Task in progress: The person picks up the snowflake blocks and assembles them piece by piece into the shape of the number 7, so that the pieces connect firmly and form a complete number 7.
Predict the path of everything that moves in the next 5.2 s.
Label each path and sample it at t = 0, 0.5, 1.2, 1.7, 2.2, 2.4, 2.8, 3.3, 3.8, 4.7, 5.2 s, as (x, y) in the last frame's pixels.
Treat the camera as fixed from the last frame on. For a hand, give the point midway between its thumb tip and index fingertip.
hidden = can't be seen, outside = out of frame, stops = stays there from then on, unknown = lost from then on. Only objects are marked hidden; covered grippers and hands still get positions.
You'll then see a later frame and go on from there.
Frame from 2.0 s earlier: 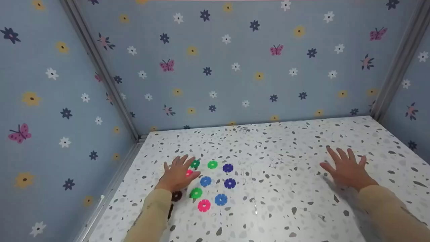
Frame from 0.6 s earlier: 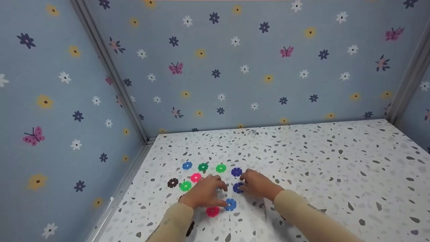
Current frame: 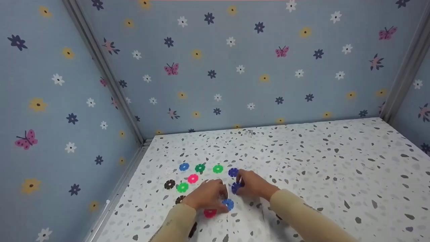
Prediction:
dark blue snowflake block: (236, 188) (252, 179) (264, 179) (266, 181) (267, 183) (268, 184) (271, 188) (273, 184) (276, 183) stops
light blue snowflake block: (228, 204) (228, 201) (244, 181) (254, 182) (257, 183) (259, 185) (263, 188) (265, 184) (267, 183) stops
left hand: (224, 202) (225, 196) (240, 176) (249, 176) (253, 178) (254, 180) (258, 184) (258, 180) (231, 165) (231, 169) (235, 169)
right hand: (232, 184) (248, 174) (261, 172) (261, 174) (261, 176) (262, 178) (264, 181) (267, 177) (270, 175) stops

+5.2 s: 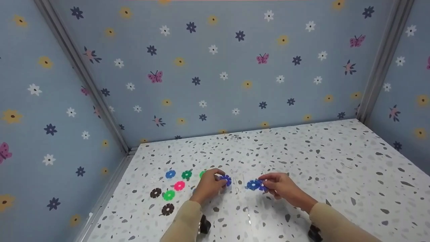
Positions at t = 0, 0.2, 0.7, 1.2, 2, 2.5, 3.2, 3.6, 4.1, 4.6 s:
dark blue snowflake block: (261, 185) (261, 184) (261, 184) (260, 185) (264, 184) (262, 183) (264, 175) (264, 176) (260, 178) (261, 178)
dark blue snowflake block: (226, 180) (230, 182) (239, 185) (242, 186) (247, 186) (246, 187) (250, 186) (250, 188) (249, 192) (251, 193)
left hand: (221, 174) (224, 175) (233, 179) (237, 179) (242, 180) (240, 181) (244, 180) (232, 178) (200, 180) (197, 189)

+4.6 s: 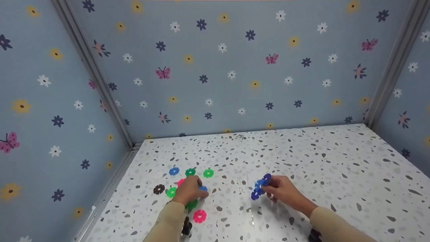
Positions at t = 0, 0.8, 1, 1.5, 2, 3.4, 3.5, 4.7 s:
dark blue snowflake block: (266, 179) (266, 179) (266, 180) (267, 178) (267, 179) (268, 180) (268, 180) (275, 175)
light blue snowflake block: (260, 185) (259, 186) (259, 185) (260, 184) (260, 184) (260, 186) (260, 185) (268, 180)
dark blue snowflake block: (257, 194) (256, 193) (256, 193) (256, 192) (256, 191) (255, 192) (255, 192) (264, 188)
light blue snowflake block: (202, 190) (210, 191) (222, 193) (239, 198) (247, 201) (249, 198) (249, 197) (256, 193)
left hand: (201, 187) (208, 190) (218, 190) (234, 195) (242, 198) (243, 197) (243, 195) (224, 191)
right hand: (256, 185) (256, 185) (256, 185) (257, 184) (257, 183) (256, 186) (256, 186) (262, 178)

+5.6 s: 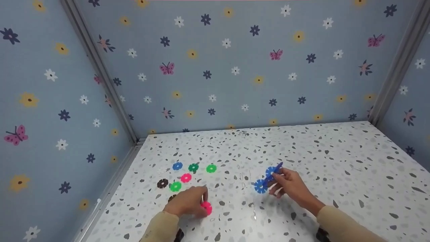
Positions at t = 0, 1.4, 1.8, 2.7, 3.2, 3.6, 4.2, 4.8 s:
light blue snowflake block: (272, 173) (272, 171) (271, 171) (272, 171) (272, 171) (275, 164) (274, 166) (271, 168)
dark blue snowflake block: (267, 180) (265, 176) (265, 176) (263, 172) (263, 170) (269, 157) (268, 158) (266, 160)
light blue snowflake block: (261, 186) (258, 181) (257, 181) (255, 173) (254, 169) (263, 150) stops
pink snowflake block: (206, 208) (249, 186) (249, 187) (251, 173) (245, 167) (257, 144) stops
left hand: (202, 204) (245, 185) (245, 184) (249, 174) (235, 159) (217, 158) (208, 162) (207, 165)

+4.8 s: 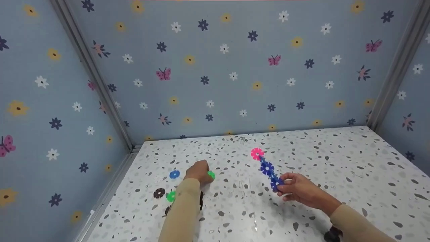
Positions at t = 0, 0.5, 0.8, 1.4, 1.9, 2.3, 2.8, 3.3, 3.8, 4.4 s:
pink snowflake block: (257, 154) (258, 154) (259, 152) (261, 148) (263, 148) (265, 149) (265, 151) (264, 153) (266, 154) (264, 156)
bright green snowflake block: (210, 175) (211, 175) (211, 174) (224, 174) (234, 177) (243, 183) (251, 188) (259, 188) (266, 188) (270, 191)
left hand: (205, 173) (206, 172) (208, 169) (219, 169) (229, 172) (238, 178) (246, 183) (254, 186) (259, 185) (261, 189)

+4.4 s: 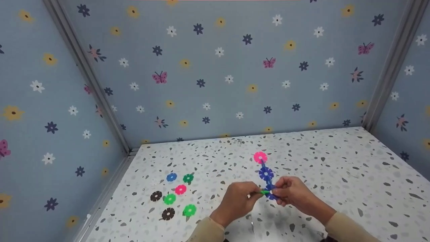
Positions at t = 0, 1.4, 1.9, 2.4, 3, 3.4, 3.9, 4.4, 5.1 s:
bright green snowflake block: (189, 210) (189, 210) (189, 210) (189, 210) (191, 209) (201, 201) (215, 197) (226, 194) (244, 194)
left hand: (257, 190) (214, 188) (191, 200) (186, 207) (186, 205) (192, 199) (211, 197) (225, 192) (240, 189)

